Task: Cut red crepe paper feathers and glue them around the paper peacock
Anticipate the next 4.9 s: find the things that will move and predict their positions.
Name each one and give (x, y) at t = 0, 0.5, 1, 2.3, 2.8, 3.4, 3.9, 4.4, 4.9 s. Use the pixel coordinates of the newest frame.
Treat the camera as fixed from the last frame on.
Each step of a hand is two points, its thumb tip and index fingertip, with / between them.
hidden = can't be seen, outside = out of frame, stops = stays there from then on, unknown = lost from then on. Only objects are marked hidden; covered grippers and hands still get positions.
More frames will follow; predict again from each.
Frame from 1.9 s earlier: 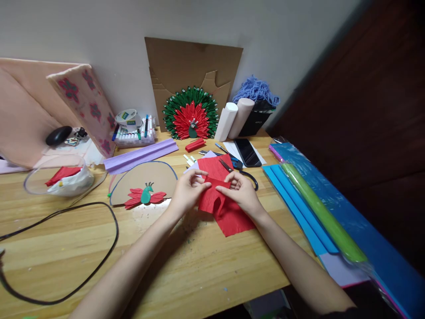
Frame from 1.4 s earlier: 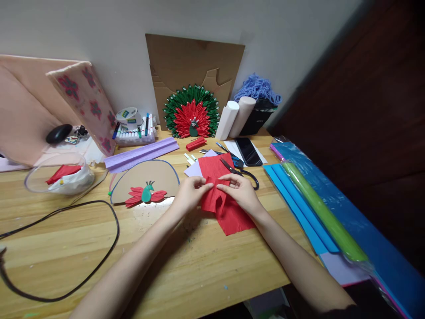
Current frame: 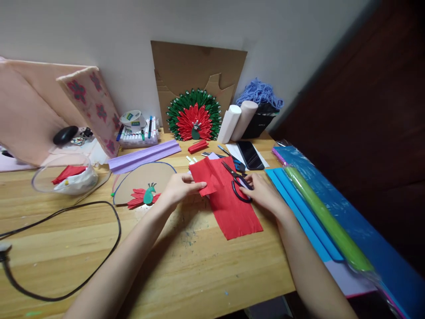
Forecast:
black-handled scissors: (237, 182) (247, 177) (211, 212) (209, 208) (209, 209) (211, 204) stops
small red crepe paper piece: (204, 175) (193, 163) (198, 167) (195, 167) (197, 169) (199, 166) (204, 170) stops
left hand: (208, 185)/(206, 184) (198, 172)/(194, 174) (202, 175)/(197, 169) (199, 176)/(196, 168) (200, 181)/(196, 172) (204, 180)/(200, 183) (206, 182)/(203, 186) (204, 181)/(200, 185) (198, 177)/(194, 181)
right hand: (241, 184)/(243, 181) (250, 175)/(237, 186) (217, 200)/(202, 216) (215, 211)/(206, 216) (212, 211)/(207, 216) (212, 208)/(209, 212) (218, 205)/(206, 213) (213, 207)/(208, 212) (212, 208)/(209, 212)

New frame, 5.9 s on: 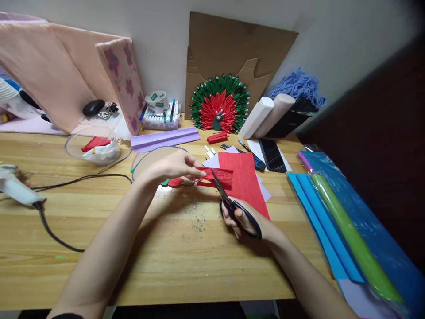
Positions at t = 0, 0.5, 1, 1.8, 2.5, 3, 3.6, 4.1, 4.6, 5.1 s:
black-handled scissors: (230, 206) (230, 210) (225, 212) (229, 198) (229, 197) (230, 199) (239, 191) (259, 182) (268, 183) (265, 179)
small red crepe paper piece: (216, 178) (209, 183) (205, 187) (220, 171) (216, 174) (218, 179) (226, 162) stops
red crepe paper feather: hidden hidden hidden hidden hidden hidden (211, 167) (229, 188) (237, 181) (225, 171)
left hand: (206, 178)/(199, 181) (200, 178)/(195, 180) (201, 182)/(192, 184) (218, 166)/(212, 171) (218, 170)/(209, 175) (220, 176)/(212, 177) (213, 171)/(207, 174) (232, 192)/(227, 194) (241, 181)/(234, 186) (230, 173)/(222, 181)
right hand: (238, 212)/(229, 216) (229, 219)/(228, 219) (232, 221)/(222, 223) (230, 201)/(223, 206) (230, 201)/(225, 206) (233, 200)/(222, 205) (242, 191)/(230, 198) (233, 183)/(240, 185) (240, 181)/(246, 184) (251, 173)/(252, 181)

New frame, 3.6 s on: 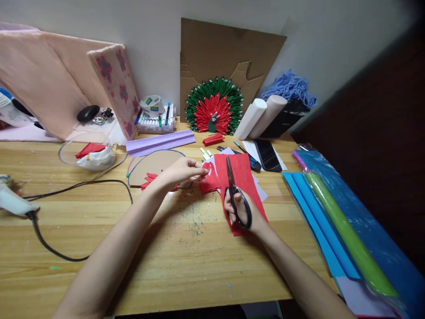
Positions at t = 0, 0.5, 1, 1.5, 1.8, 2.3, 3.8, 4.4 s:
black-handled scissors: (234, 193) (252, 183) (260, 185) (259, 180) (248, 179) (251, 176) stops
red crepe paper feather: (207, 170) (225, 190) (232, 183) (220, 173) (219, 175) (223, 190) (228, 184) (229, 185)
left hand: (208, 174)/(203, 176) (228, 195)/(223, 196) (236, 183)/(230, 188) (225, 175)/(218, 184) (223, 178)/(215, 186) (227, 195)/(219, 198) (227, 185)/(227, 192) (227, 185)/(228, 188)
right hand: (237, 193)/(226, 200) (228, 186)/(236, 187) (235, 183)/(242, 185) (247, 174)/(248, 182) (247, 178)/(251, 176) (224, 187)/(226, 189) (232, 187)/(233, 178) (231, 188)/(232, 183)

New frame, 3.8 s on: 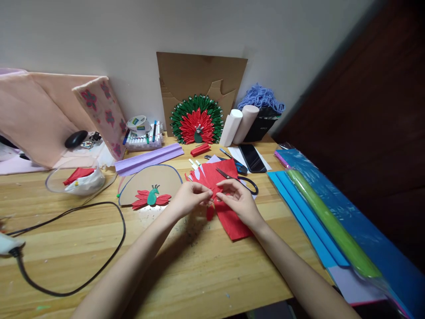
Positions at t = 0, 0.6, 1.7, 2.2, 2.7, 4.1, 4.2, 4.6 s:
right hand: (218, 194)/(219, 186) (217, 196)/(218, 191) (218, 194)/(220, 190) (218, 196)/(220, 190) (218, 194)/(223, 187) (222, 197)/(218, 200) (225, 194)/(223, 196) (221, 195)/(218, 190)

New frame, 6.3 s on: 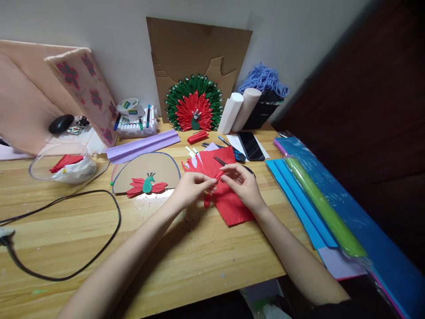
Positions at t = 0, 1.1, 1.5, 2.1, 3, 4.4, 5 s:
red crepe paper feather: (218, 176) (160, 179) (163, 179) (164, 183) (163, 187) (162, 187) (160, 189)
left hand: (217, 179)/(216, 188) (125, 187)/(123, 180) (127, 186)/(125, 182) (129, 186)/(126, 184) (129, 187)/(126, 183) (128, 187)/(125, 181) (155, 190)/(157, 191)
right hand: (221, 177)/(221, 170) (158, 176)/(159, 176) (160, 178)/(162, 178) (166, 183)/(166, 183) (165, 186)/(163, 187) stops

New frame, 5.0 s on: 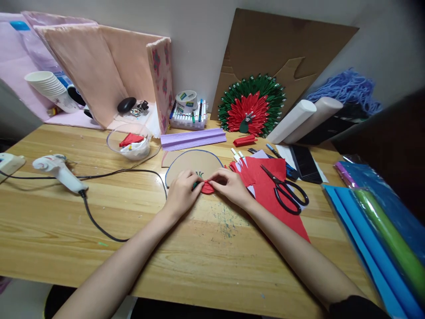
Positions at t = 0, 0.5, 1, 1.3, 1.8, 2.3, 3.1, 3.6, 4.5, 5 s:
left hand: (202, 183)/(203, 184) (202, 182)/(202, 184) (201, 182)/(201, 184) (200, 183)/(201, 184) (197, 184)/(200, 184) (198, 184)/(202, 183) (197, 188)/(203, 187) (197, 188)/(202, 187) (197, 188)/(204, 187) (193, 185)/(200, 184)

